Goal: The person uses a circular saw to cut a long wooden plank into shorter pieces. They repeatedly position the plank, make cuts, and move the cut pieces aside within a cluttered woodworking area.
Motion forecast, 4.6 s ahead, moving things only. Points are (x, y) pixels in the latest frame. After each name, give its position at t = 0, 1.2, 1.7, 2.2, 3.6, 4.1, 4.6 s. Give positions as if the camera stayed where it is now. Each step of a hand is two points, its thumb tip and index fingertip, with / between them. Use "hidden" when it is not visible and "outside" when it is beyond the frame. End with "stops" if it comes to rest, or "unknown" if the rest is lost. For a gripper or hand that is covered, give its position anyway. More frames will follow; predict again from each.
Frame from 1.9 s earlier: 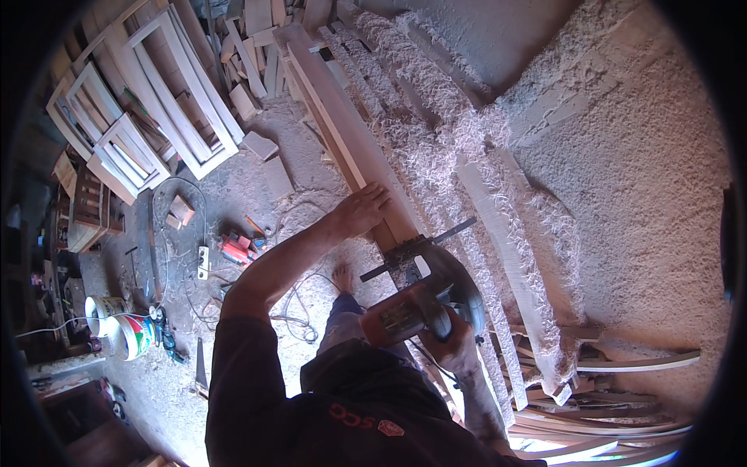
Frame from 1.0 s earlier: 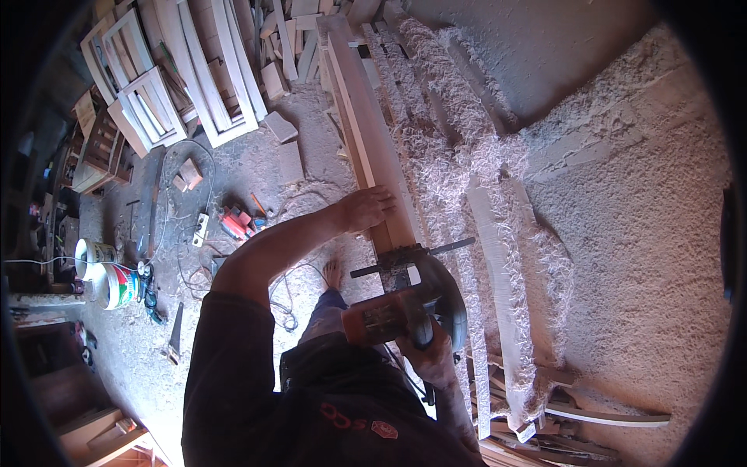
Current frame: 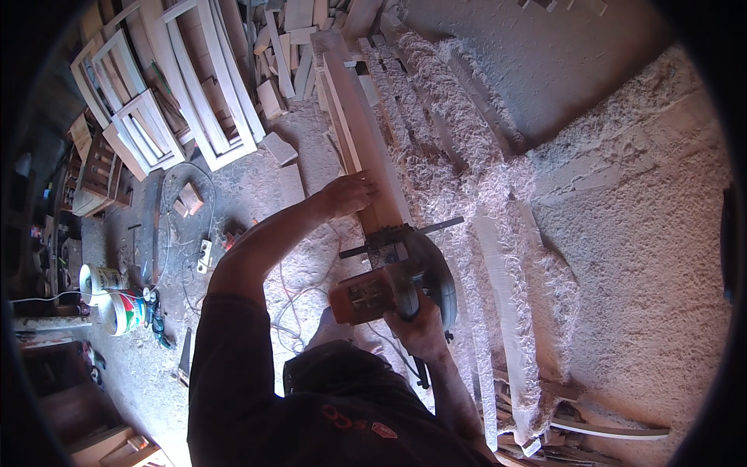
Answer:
red and grey circular saw: (396, 280) (358, 173) (347, 134) (338, 102) (322, 52) (319, 45) (320, 34)
curved reddish wooden plank: (389, 210) (379, 272) stops
left hand: (362, 204)/(377, 193) (311, 173)/(320, 185) (302, 137)/(305, 155) (293, 106)/(301, 119) (284, 59)/(289, 73) (282, 50)/(287, 65) (279, 43)/(285, 47)
right hand: (389, 314)/(398, 283) (350, 185)/(356, 169) (337, 142)/(342, 132) (327, 108)/(333, 100) (312, 54)/(318, 55) (309, 45)/(313, 46) (312, 46)/(321, 38)

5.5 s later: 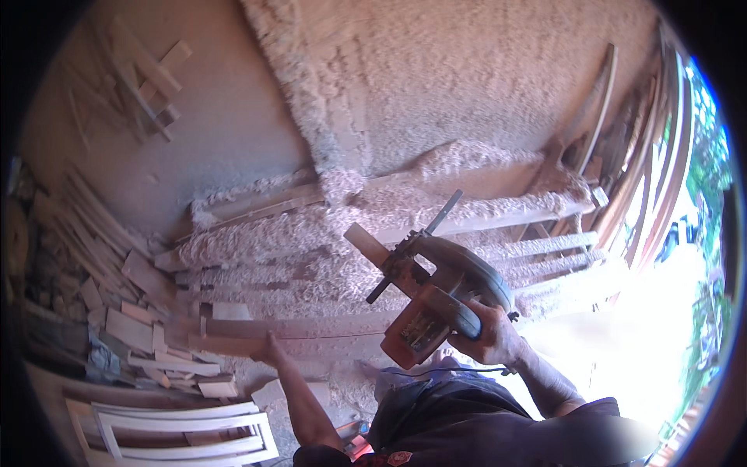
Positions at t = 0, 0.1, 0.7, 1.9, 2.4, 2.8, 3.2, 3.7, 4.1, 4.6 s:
red and grey circular saw: (441, 298) (491, 300) (617, 358) (610, 416) (620, 400) (627, 396) (624, 395) (623, 406) hidden hidden
curved reddish wooden plank: (338, 340) (342, 335) (365, 319) (595, 235) (609, 229) stops
wide pale wooden plank: hidden hidden (641, 219) (641, 219) (641, 219) (641, 234) (662, 245) (667, 238) (695, 299) (612, 327)
left hand: (268, 330)/(251, 352) (264, 331)/(253, 348) (301, 288)/(292, 288) (568, 202)/(555, 191) (632, 196)/(617, 193) (634, 197)/(623, 193) (653, 259)/(650, 244) (658, 283)/(650, 274) (685, 308)/(667, 296) (629, 312)/(606, 287)
right hand: (454, 339)/(448, 311) (495, 340)/(495, 311) (612, 375)/(621, 355) (617, 419)/(615, 419) (624, 403)/(624, 402) (629, 398)/(627, 399) (625, 398)/(624, 397) (626, 404)/(626, 400) (624, 372)/(622, 368) (608, 356)/(605, 350)

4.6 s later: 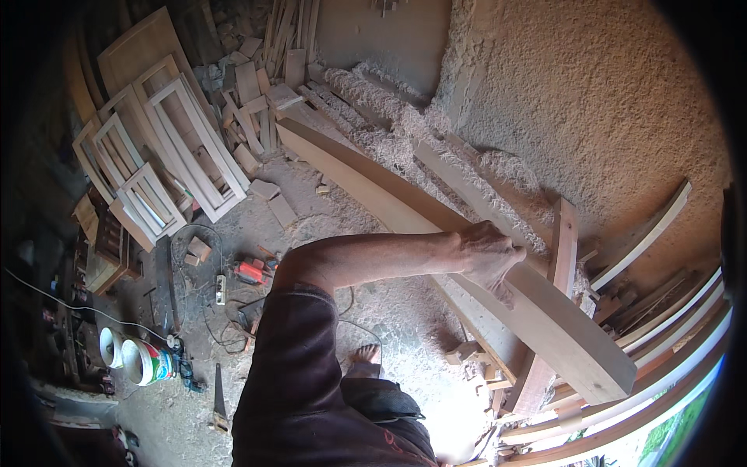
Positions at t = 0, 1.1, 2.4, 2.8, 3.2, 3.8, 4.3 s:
red and grey circular saw: hidden outside (507, 327) (504, 325) (493, 310) (468, 276) (441, 248)
wide pale wooden plank: (467, 248) (422, 255) (436, 255) (435, 261) (425, 255) (411, 238) (392, 236)
left hand: (504, 311)/(503, 257) (398, 238)/(409, 213) (435, 299)/(454, 257) (431, 300)/(455, 259) (420, 288)/(446, 250) (407, 235)/(422, 225) (373, 242)/(363, 238)
right hand: (446, 423)/(451, 418) outside (512, 353)/(512, 335) (509, 355)/(509, 339) (502, 339)/(498, 324) (473, 298)/(473, 288) (444, 264)/(442, 253)

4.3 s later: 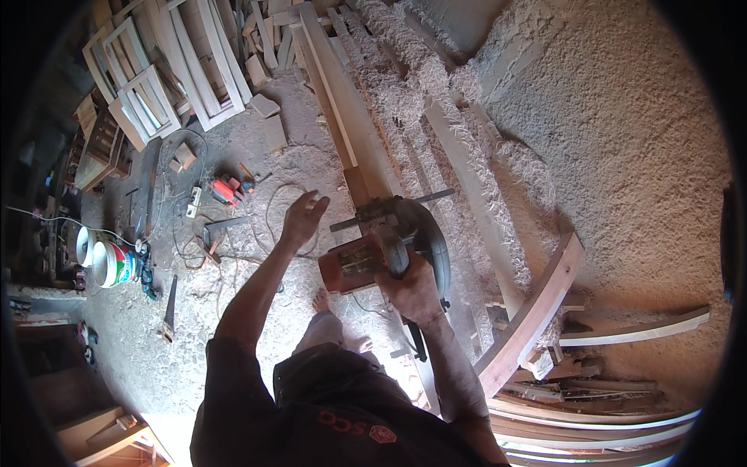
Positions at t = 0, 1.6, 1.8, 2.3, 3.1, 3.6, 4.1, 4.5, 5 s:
red and grey circular saw: (388, 250) (343, 122) (337, 108) (323, 78) (311, 49) (304, 30) (300, 19) (298, 11) (294, 1)
left hand: (327, 205)/(321, 195) (296, 131)/(303, 146) (292, 116)/(299, 133) (284, 83)/(291, 98) (276, 54)/(283, 69) (272, 36)/(280, 46) (271, 25)/(277, 34) (270, 16)/(276, 26) (267, 5)/(273, 12)
right hand: (381, 273)/(388, 254) (333, 133)/(335, 121) (326, 115)/(329, 105) (314, 80)/(320, 75) (303, 49)/(307, 47) (298, 30)/(303, 28) (294, 18)/(299, 18) (292, 11)/(295, 10) (291, 2)/outside

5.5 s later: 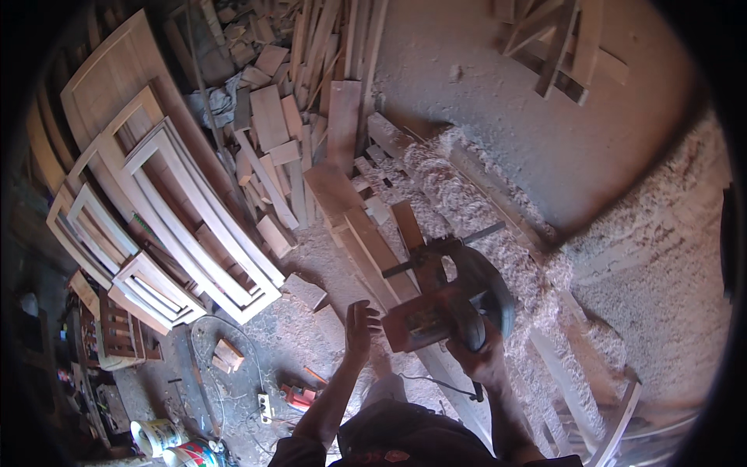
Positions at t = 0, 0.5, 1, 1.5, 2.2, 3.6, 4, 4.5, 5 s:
red and grey circular saw: (449, 301) outside outside outside outside outside outside outside outside
wide pale wooden plank: (444, 368) (461, 384) (454, 410) (456, 396) (553, 465) (494, 411) (488, 415) (505, 439) (518, 459)
left hand: (360, 305)/(367, 302) (442, 322)/(406, 319) (408, 322)/(401, 322) (442, 321)/(427, 309) (541, 454)/(536, 428) (494, 444)/(523, 430) (488, 452)/(508, 435) (466, 423)/(486, 404) (496, 461)/(530, 446)
right hand: (451, 344)/(457, 326) outside outside outside outside outside outside outside outside

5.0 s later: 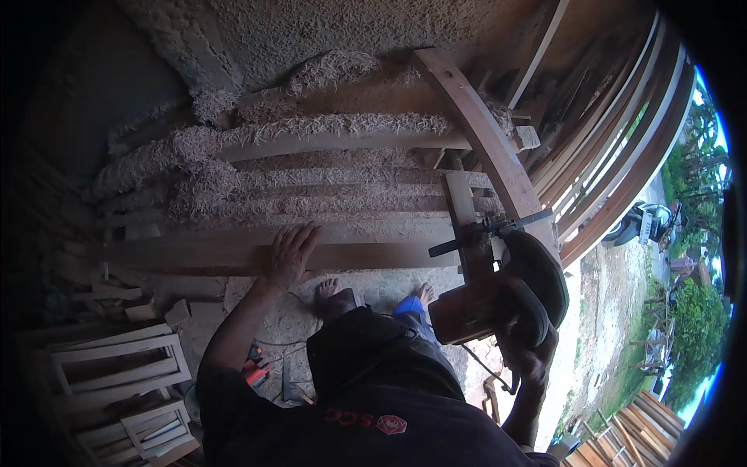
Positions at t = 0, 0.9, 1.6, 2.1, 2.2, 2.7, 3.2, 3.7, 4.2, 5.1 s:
red and grey circular saw: (504, 294) (488, 290) (493, 273) (487, 271) (481, 272) (447, 276) (398, 280) (333, 274) (265, 272) (182, 270)
wide pale wooden plank: (333, 248) (359, 250) (355, 253) (357, 254) (357, 255) (331, 250) (224, 275) stops
left hand: (320, 272)/(318, 227) (393, 281)/(384, 233) (394, 281)/(375, 235) (393, 283)/(375, 235) (390, 283)/(374, 236) (354, 283)/(343, 244) (321, 319)/(317, 313) (318, 330)/(333, 318) (254, 328)/(272, 311) (178, 315)/(198, 304)
right hand: (507, 332)/(514, 314) (514, 309)/(501, 289) (519, 293)/(506, 274) (517, 287)/(506, 273) (513, 288)/(503, 275) (478, 291)/(467, 279) (423, 295)/(405, 278) (351, 295)/(334, 281) (279, 289)/(265, 281) (187, 285)/(176, 279)

